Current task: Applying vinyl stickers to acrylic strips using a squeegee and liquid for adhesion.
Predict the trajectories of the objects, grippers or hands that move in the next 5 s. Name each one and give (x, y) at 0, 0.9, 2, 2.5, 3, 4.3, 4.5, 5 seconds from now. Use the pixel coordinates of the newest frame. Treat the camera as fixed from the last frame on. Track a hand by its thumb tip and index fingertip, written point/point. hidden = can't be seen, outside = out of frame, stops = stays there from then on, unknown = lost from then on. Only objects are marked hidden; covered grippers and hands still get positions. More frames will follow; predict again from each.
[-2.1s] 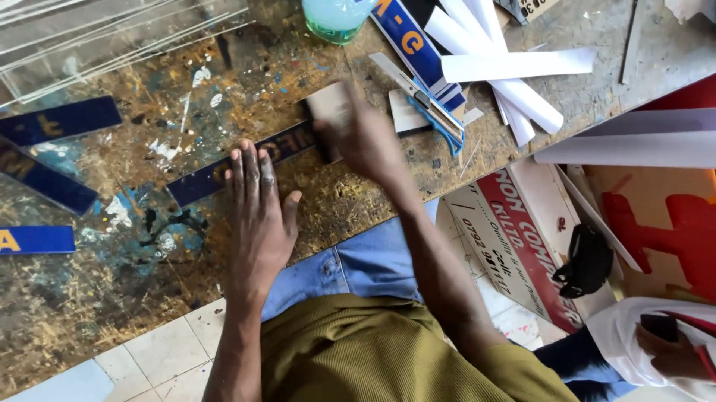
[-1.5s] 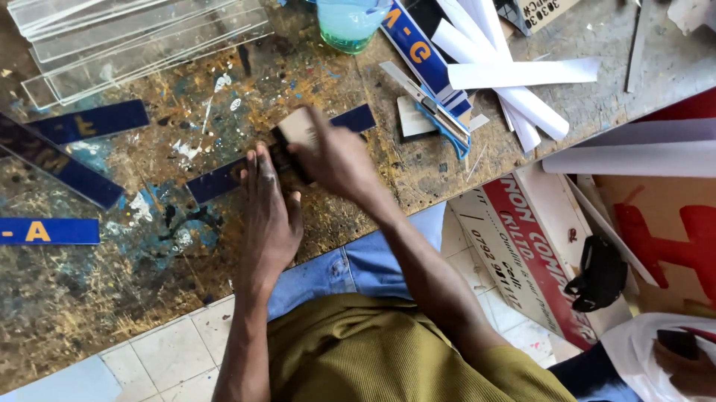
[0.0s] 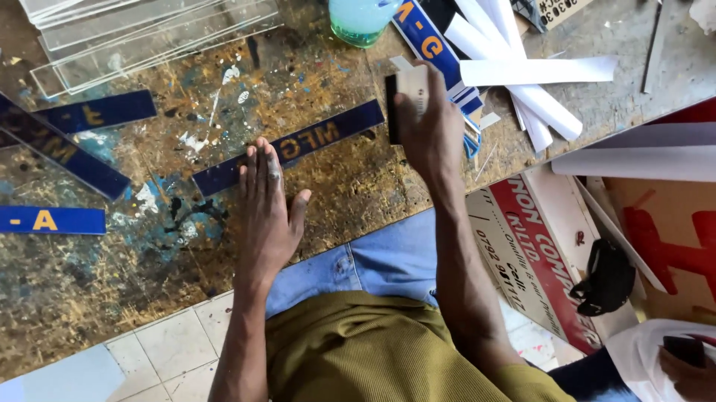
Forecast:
white squeegee with black felt edge: (409, 103) (377, 121) (370, 124) (228, 163) (338, 134) (391, 119) (416, 113) (421, 130)
left hand: (308, 190)/(270, 147) (371, 177)/(351, 130) (260, 205)/(208, 171) (253, 205)/(206, 172) (335, 193)/(297, 150) (269, 223)/(211, 184) (268, 224)/(211, 185) (295, 212)/(287, 193)
right hand: (385, 104)/(407, 72) (364, 111)/(382, 67) (355, 118)/(370, 81) (220, 166)/(215, 132) (328, 126)/(335, 94) (378, 117)/(392, 84) (406, 109)/(419, 78) (426, 114)/(428, 90)

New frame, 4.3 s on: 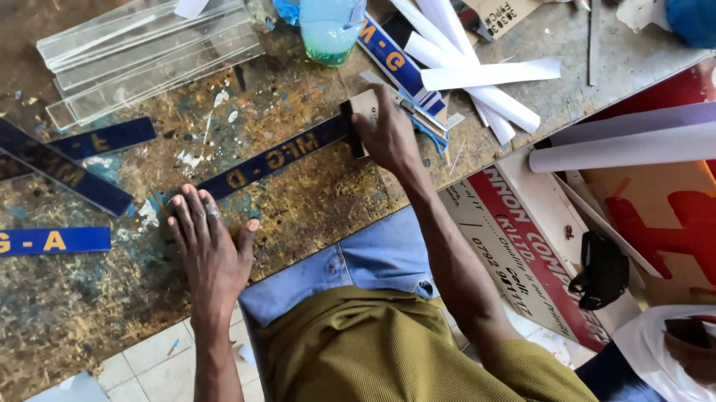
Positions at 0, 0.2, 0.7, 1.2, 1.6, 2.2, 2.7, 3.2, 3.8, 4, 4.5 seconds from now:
white squeegee with black felt edge: (362, 121) (384, 112) (387, 124) (365, 132) (373, 122) (354, 160) (350, 172) (347, 164) (398, 129) (392, 130) (390, 135)
left hand: (258, 221)/(203, 190) (257, 222)/(203, 191) (281, 206)/(273, 192) (353, 172)/(364, 179) (356, 159)/(369, 178) (327, 144)/(337, 159) (271, 92)/(289, 118) (243, 132)/(235, 141) (265, 153)/(205, 99) (263, 164)/(213, 115) (270, 176)/(240, 133)
right hand: (350, 120)/(360, 90) (374, 110)/(382, 82) (388, 108)/(390, 90) (366, 118)/(374, 91) (363, 108)/(372, 83) (337, 156)/(343, 126) (341, 163)/(340, 140) (339, 156)/(338, 135) (390, 124)/(401, 97) (382, 127)/(393, 95) (386, 131)/(397, 97)

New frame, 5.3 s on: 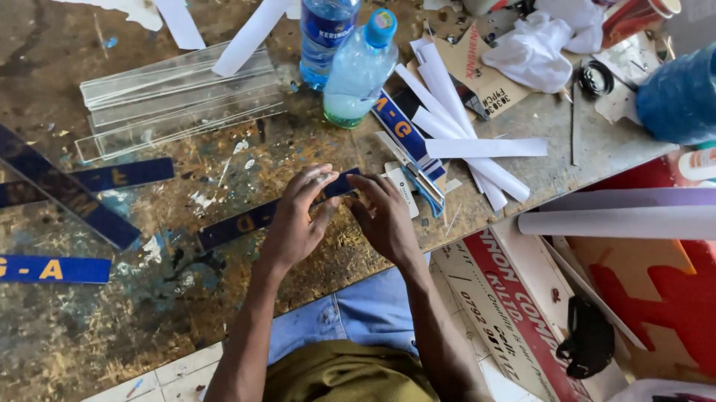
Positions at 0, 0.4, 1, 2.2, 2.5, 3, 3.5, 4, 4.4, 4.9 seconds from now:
water bottle with dark blue label: (326, 36) (326, 36) (326, 36) (326, 36) (326, 36) (326, 4) (378, 183) (405, 243) (394, 202) (403, 179)
dark blue bottle cap: hidden hidden hidden hidden outside outside (327, 113) (354, 176) (334, 152) (304, 137)
left hand: (335, 199)/(337, 173) (326, 199)/(330, 183) (357, 222)/(354, 215) (311, 171)/(323, 156) (295, 93)/(277, 52) (340, 57)/(301, 8) (339, 184)/(312, 112) (388, 175)/(411, 163) (336, 155)/(344, 117) (313, 144)/(303, 118)
right hand: (343, 202)/(345, 180) (333, 201)/(327, 179) (354, 225)/(338, 217) (320, 175)/(315, 174) (314, 133)/(328, 77) (330, 136)/(330, 104) (309, 214)/(324, 148) (322, 259)/(328, 203) (330, 222)/(355, 167) (348, 204)/(384, 150)

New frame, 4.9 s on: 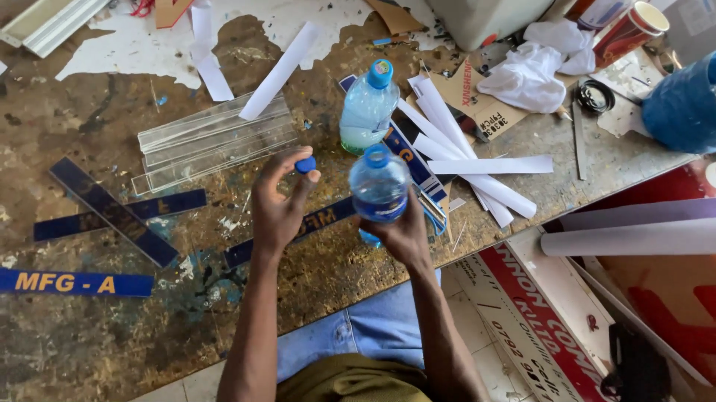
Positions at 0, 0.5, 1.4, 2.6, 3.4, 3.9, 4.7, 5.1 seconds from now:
water bottle with dark blue label: (379, 192) (403, 186) (424, 155) (388, 169) (418, 125) (353, 130) stops
clear bottle of greenish soapy liquid: (368, 109) (368, 109) (373, 116) (377, 129) (286, 139) (239, 184) (298, 221) (301, 191)
light blue bottle cap with sticker: (380, 71) (380, 71) (378, 80) (378, 103) (235, 105) (205, 161) (246, 175) (250, 161)
left hand: (315, 170)/(307, 149) (318, 187)/(310, 162) (390, 94)/(391, 79) (388, 118)/(392, 99) (245, 124)/(257, 96) (217, 171)/(223, 148) (289, 178)/(307, 147) (267, 136)/(277, 125)
right hand: (349, 222)/(381, 174) (368, 214)/(405, 171) (378, 183)/(414, 144) (377, 213)/(372, 153) (379, 166)/(404, 122) (332, 162)/(389, 107) (302, 249)/(297, 210) (309, 222)/(324, 176)

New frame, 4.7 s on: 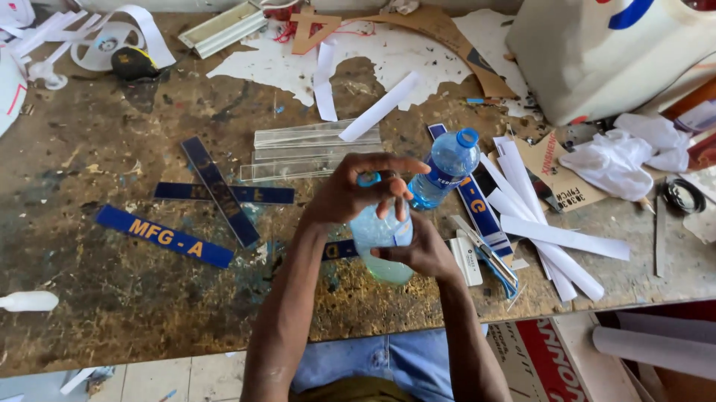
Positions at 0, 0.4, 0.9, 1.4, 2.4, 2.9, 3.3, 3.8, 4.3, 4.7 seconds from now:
water bottle with dark blue label: (446, 168) (446, 168) (446, 168) (446, 168) (446, 168) (446, 168) (442, 155) (434, 152) (441, 140) (439, 134)
clear bottle of greenish soapy liquid: (383, 232) (388, 208) (385, 207) (387, 204) (360, 188) (351, 193) (351, 193) (359, 192) stops
light blue bottle cap with sticker: (369, 180) (364, 171) (362, 172) (367, 169) (350, 154) (303, 186) (307, 171) (323, 161) hidden hidden
left hand: (404, 190)/(423, 169) (386, 154)/(393, 148) (385, 173)/(371, 153) (386, 181)/(372, 152) (370, 157)/(357, 146) (286, 171)/(299, 163) (376, 178)/(336, 144) (370, 158)/(353, 157) (366, 162)/(357, 161) (365, 160)/(354, 157)
right hand: (372, 261)/(376, 225) (383, 238)/(406, 201) (381, 239)/(404, 200) (378, 237)/(405, 198) (341, 212)/(357, 189) (433, 199)/(440, 197) (399, 171)/(441, 149) (425, 163)/(444, 130) (447, 135)/(452, 107) (449, 130)/(451, 100)

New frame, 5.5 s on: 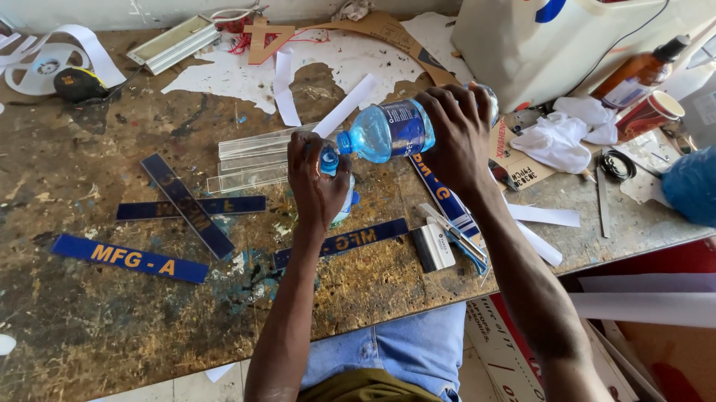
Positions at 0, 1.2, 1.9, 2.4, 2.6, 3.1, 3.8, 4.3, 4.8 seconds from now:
water bottle with dark blue label: (407, 127) (396, 129) (390, 131) (389, 133) (387, 134) (392, 129) (383, 126) (393, 127) (396, 150)
clear bottle of greenish soapy liquid: (339, 192) (330, 193) (329, 196) (328, 196) (328, 196) (322, 192) stops
left hand: (341, 155)/(330, 156) (338, 159)/(327, 153) (340, 158)/(324, 154) (339, 160)/(324, 156) (339, 161)/(323, 158) (328, 164)/(319, 149) (306, 149)/(313, 144) (299, 132)/(305, 133) (321, 178)/(312, 159)
right hand: (411, 127)/(414, 96) (396, 124)/(406, 99) (391, 124)/(400, 102) (384, 132)/(399, 100) (392, 132)/(397, 104) (391, 145)/(406, 105) (407, 139)/(399, 99) (394, 153)/(409, 106) (417, 157)/(409, 123)

